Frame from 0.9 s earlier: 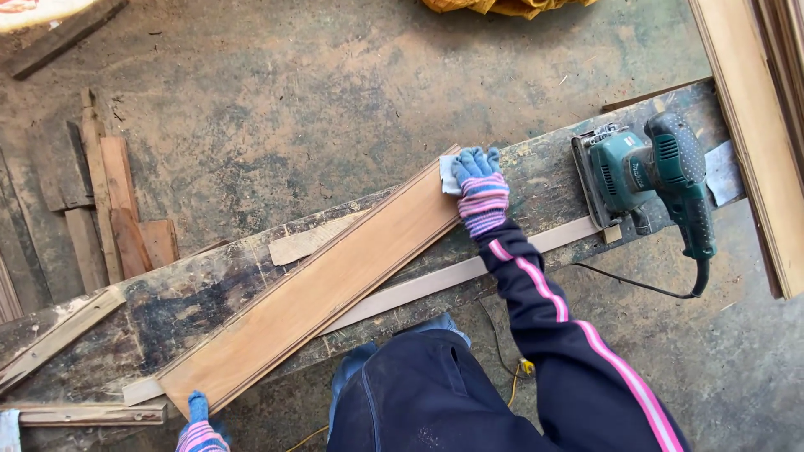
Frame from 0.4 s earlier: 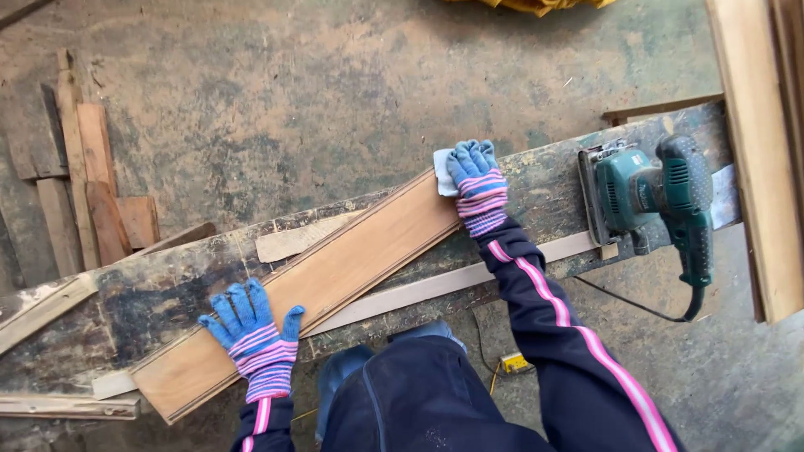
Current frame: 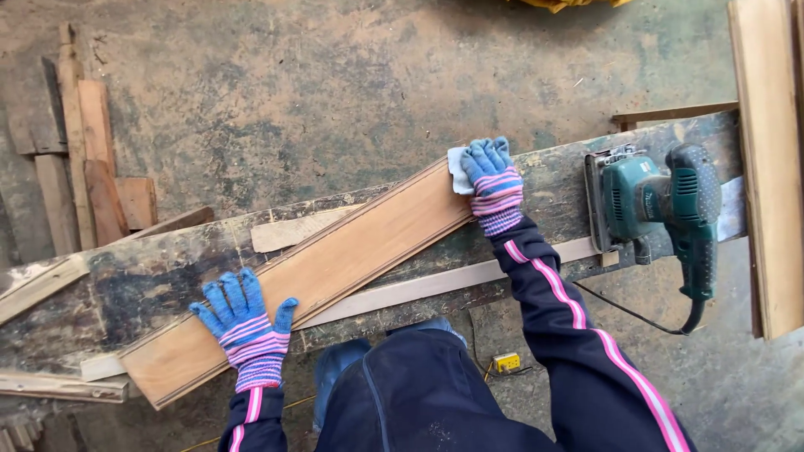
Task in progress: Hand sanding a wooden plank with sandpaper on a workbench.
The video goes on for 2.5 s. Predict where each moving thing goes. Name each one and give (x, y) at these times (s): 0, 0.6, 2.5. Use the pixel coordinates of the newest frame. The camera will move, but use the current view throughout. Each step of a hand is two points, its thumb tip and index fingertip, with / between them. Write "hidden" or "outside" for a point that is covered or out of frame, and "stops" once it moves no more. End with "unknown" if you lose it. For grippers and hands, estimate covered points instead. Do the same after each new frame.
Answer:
long light-brown grooved wooden plank: (301, 279) (323, 258) (24, 374)
small folded pale-blue sandpaper: (461, 169) (435, 206) hidden
left hand: (296, 302)/(245, 271) (181, 341)/(129, 389) outside/(166, 422)
right hand: (466, 177)/(465, 165) (438, 210)/(440, 201) unknown

